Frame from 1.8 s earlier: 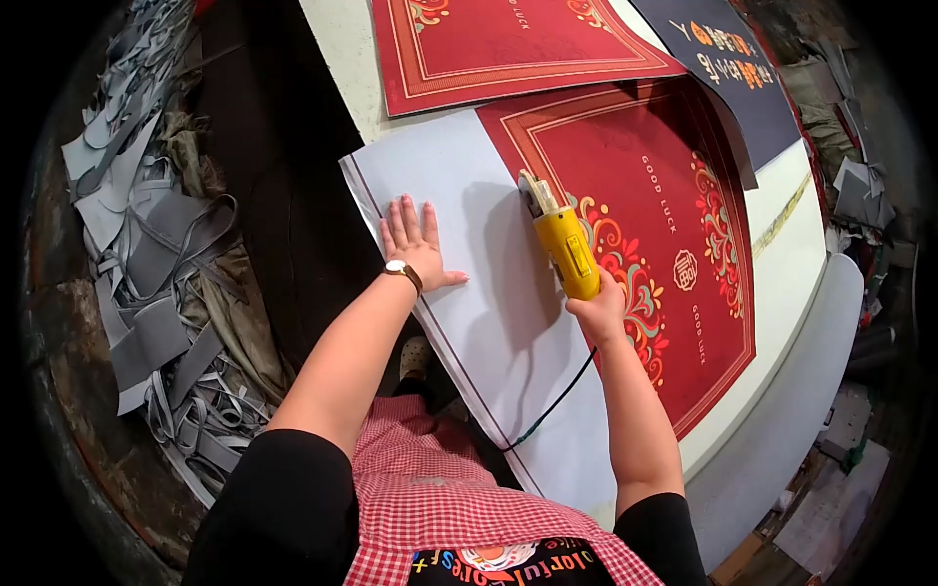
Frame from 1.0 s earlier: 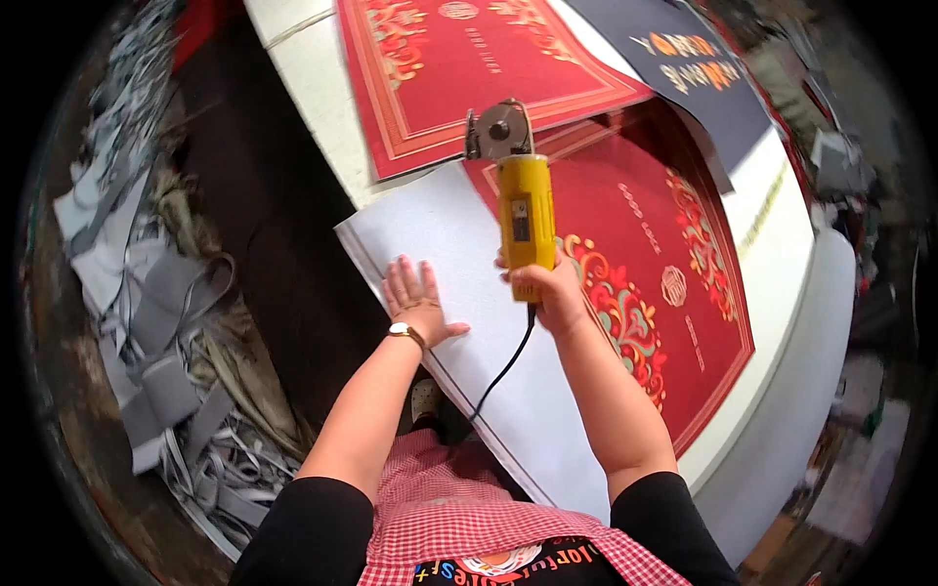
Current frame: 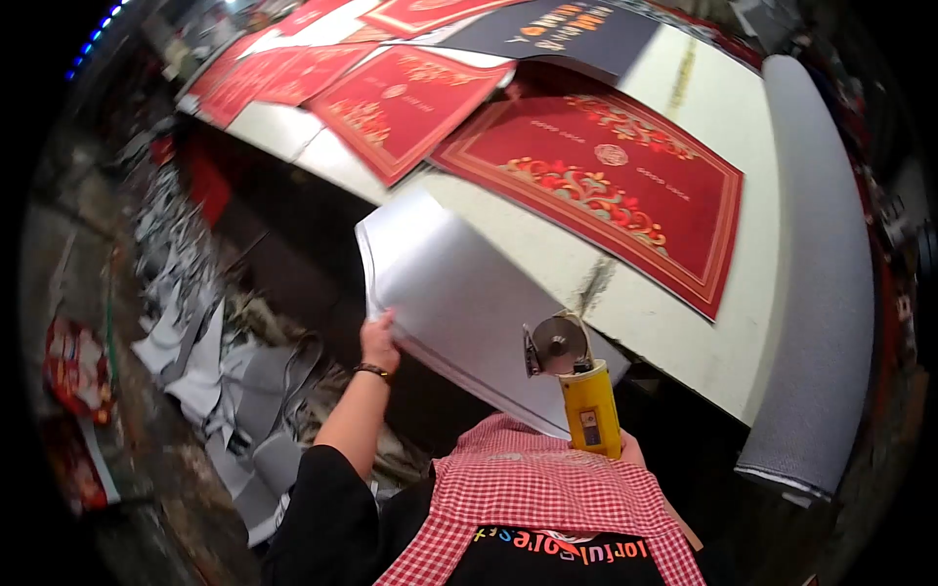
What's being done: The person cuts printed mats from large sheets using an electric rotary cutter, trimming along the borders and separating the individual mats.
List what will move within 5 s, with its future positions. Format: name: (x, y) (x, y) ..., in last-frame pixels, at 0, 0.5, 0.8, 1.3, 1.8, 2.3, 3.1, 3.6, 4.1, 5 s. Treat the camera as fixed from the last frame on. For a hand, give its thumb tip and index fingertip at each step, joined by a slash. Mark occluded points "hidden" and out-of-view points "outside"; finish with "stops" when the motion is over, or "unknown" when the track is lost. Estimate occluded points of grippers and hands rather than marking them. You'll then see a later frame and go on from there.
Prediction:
yellow electric rotary cutter: (586, 398) (435, 394) (335, 348) (366, 222) (496, 106) (517, 133) (503, 77) (501, 70) (545, 114) (467, 93)
wide white offcut: (472, 311) (268, 473) (268, 473) hidden hidden hidden hidden hidden hidden hidden
red good luck mat: (611, 155) (611, 155) (611, 155) (611, 155) (611, 155) (611, 155) (611, 155) (611, 155) (611, 155) (480, 104)
left hand: (389, 309)/(390, 303) (261, 573)/(267, 573) (298, 510)/(300, 511) (301, 284)/(300, 277) (397, 159)/(403, 148) (492, 79)/(498, 61) (489, 42)/(485, 45) (487, 48)/(483, 51) (440, 173)/(434, 186) (319, 131)/(322, 135)
right hand: (580, 453)/(585, 431) (457, 457)/(451, 424) (347, 394)/(351, 378) (361, 257)/(368, 247) (477, 127)/(486, 123) (497, 148)/(513, 148) (490, 91)/(507, 88) (482, 82)/(500, 80) (514, 125)/(531, 124) (411, 124)/(454, 116)

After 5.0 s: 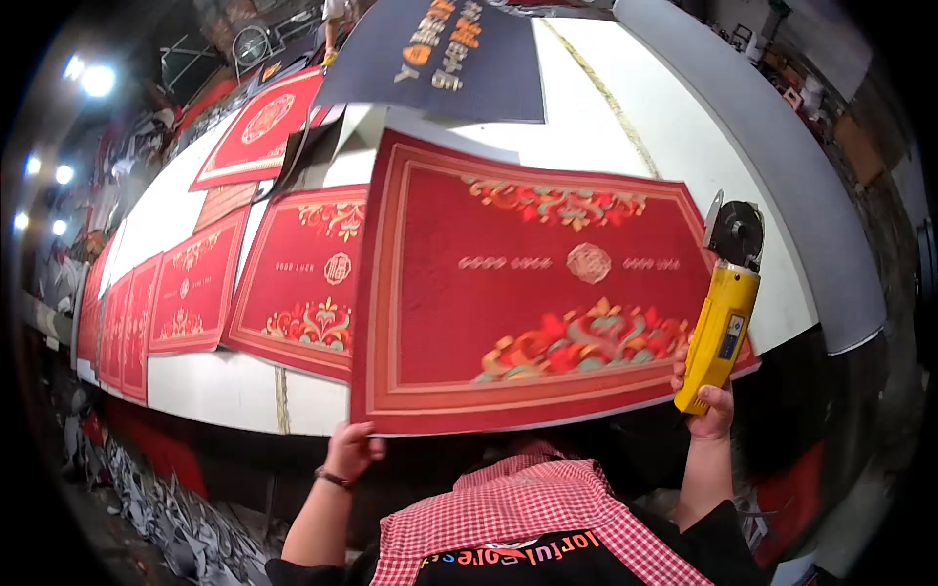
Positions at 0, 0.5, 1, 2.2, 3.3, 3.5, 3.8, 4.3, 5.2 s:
yellow electric rotary cutter: (724, 314) (558, 250) (490, 218) (458, 224) (369, 242) (348, 245) (343, 253) (387, 401) (225, 514)
red good luck mat: (588, 262) (500, 357) stops
left hand: (366, 423)/(372, 422) (371, 413)/(347, 401) (411, 368)/(355, 357) unknown
right hand: (704, 392)/(696, 338) (593, 293)/(585, 261) (525, 221)/(511, 207) (490, 223)/(472, 210) (398, 246)/(386, 231) (376, 254)/(368, 240) (360, 272)/(354, 272) (411, 445)/(408, 427) (237, 525)/(242, 520)

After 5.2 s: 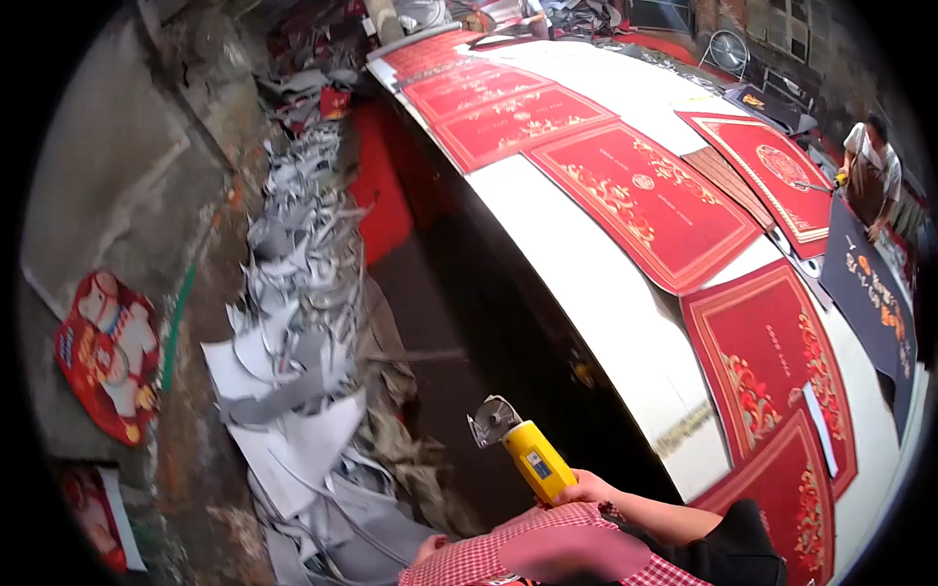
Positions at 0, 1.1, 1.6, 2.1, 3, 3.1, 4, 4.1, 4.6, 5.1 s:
yellow electric rotary cutter: (531, 454) (378, 193) (366, 148) (368, 125) (414, 108) (413, 108) (393, 108) (392, 108) (399, 104) (414, 98)
left hand: (452, 544)/(444, 538) (326, 238)/(326, 237) (325, 251)/(325, 253) (321, 153)/(321, 155) (369, 119)/(370, 120) (381, 109)/(382, 110) (409, 98)/(409, 101) stops
right hand: (553, 499)/(540, 481) (383, 201)/(387, 208) (367, 151)/(369, 158) (364, 128)/(367, 134) (402, 110)/(407, 113) (401, 110)/(407, 113) (380, 107)/(384, 111) (380, 107)/(384, 111) (387, 104)/(391, 107) (402, 99)/(406, 102)

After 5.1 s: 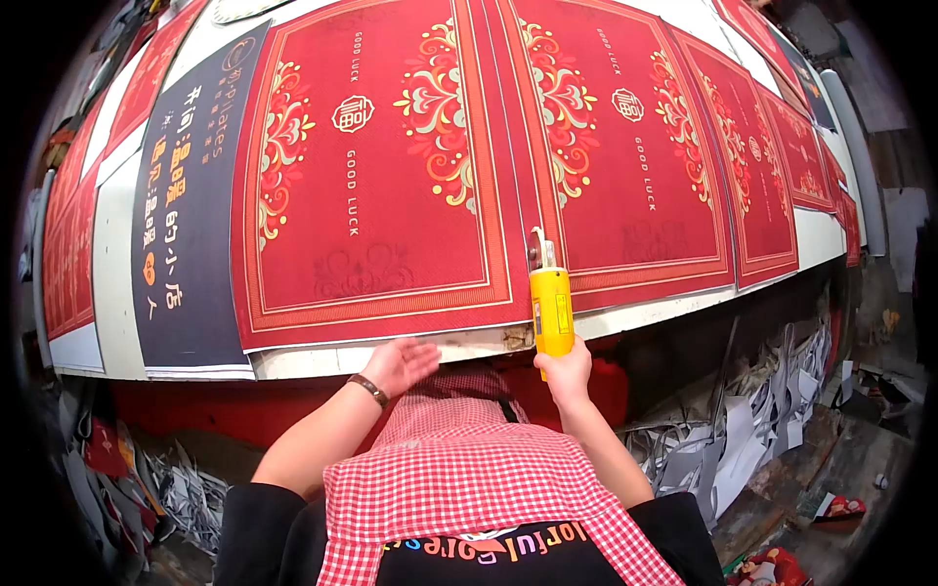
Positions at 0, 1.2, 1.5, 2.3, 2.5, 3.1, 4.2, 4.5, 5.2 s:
yellow electric rotary cutter: (551, 305) (524, 124) (517, 87) (497, 10) (496, 4) (510, 3) (219, 435) (177, 428) (104, 385)
left hand: (409, 336)/(421, 341) (409, 234)/(349, 185) (410, 235)/(348, 187) (412, 240)/(346, 195) unknown
right hand: (538, 354)/(552, 337) (512, 163)/(523, 155) (505, 121)/(518, 116) (488, 37)/(498, 36) (485, 28)/(496, 27) (506, 28)/(501, 23) (253, 468)/(250, 452) (195, 443)/(194, 431) (109, 394)/(115, 391)

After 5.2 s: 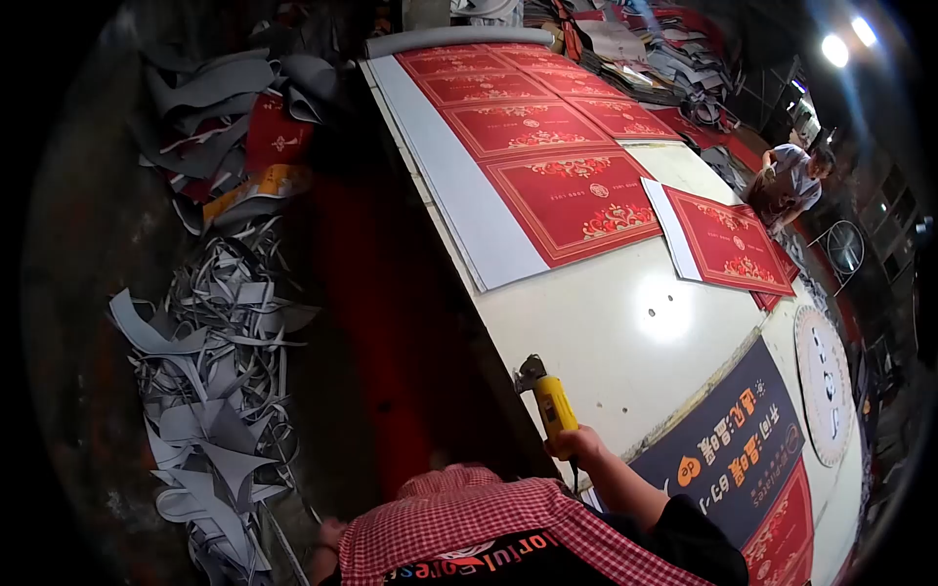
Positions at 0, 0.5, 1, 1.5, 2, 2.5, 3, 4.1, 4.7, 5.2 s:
yellow electric rotary cutter: (551, 401) (571, 312) (577, 292) (571, 278) (548, 249) (526, 218) (503, 184) (462, 132) (444, 112) (433, 97)
left hand: (343, 522)/(339, 521) (327, 382)/(321, 375) (357, 310)/(356, 305) (370, 309)/(368, 306) (370, 298)/(368, 298) (326, 287)/(326, 285) (319, 238)/(320, 238) (313, 175)/(313, 177) (320, 149)/(319, 151) (325, 136)/(324, 140)
right hand: (558, 439)/(553, 437) (570, 344)/(576, 340) (588, 312)/(593, 304) (582, 296)/(587, 288) (557, 264)/(563, 258) (531, 231)/(539, 226) (504, 192)/(513, 190) (460, 136)/(468, 135) (442, 114)/(450, 115) (431, 99)/(437, 100)

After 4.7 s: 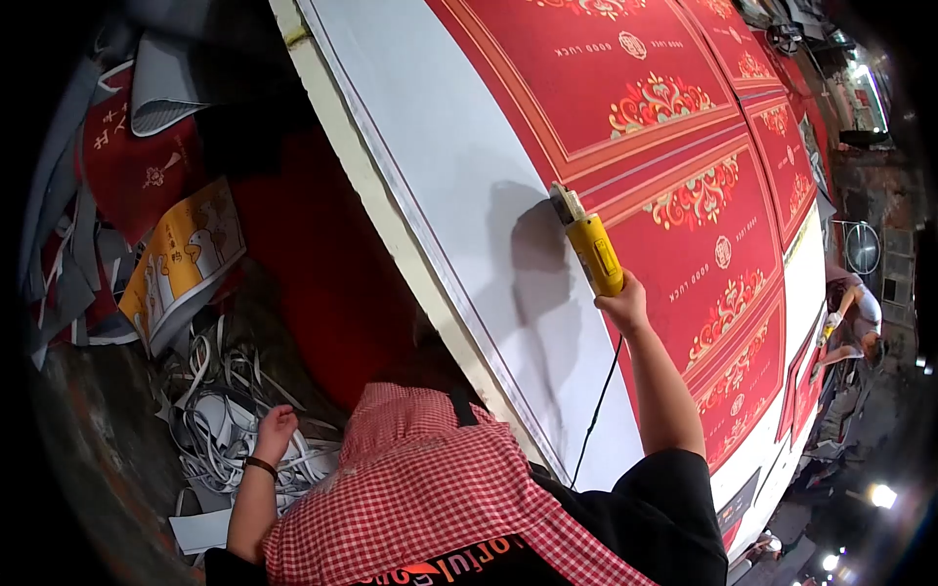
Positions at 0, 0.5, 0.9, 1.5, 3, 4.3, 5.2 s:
yellow electric rotary cutter: (591, 246) (539, 138) (489, 58) outside outside outside (215, 109)
long white border strip: (476, 220) (476, 220) (476, 220) (476, 220) (476, 220) outside (445, 98)
left hand: (295, 420)/(290, 408) (263, 356)/(263, 347) (197, 268)/(198, 262) (187, 179)/(190, 175) outside outside outside
right hand: (599, 298)/(608, 272) (551, 183)/(558, 162) (494, 91)/(507, 77) (433, 4)/outside outside outside (170, 115)/(200, 120)

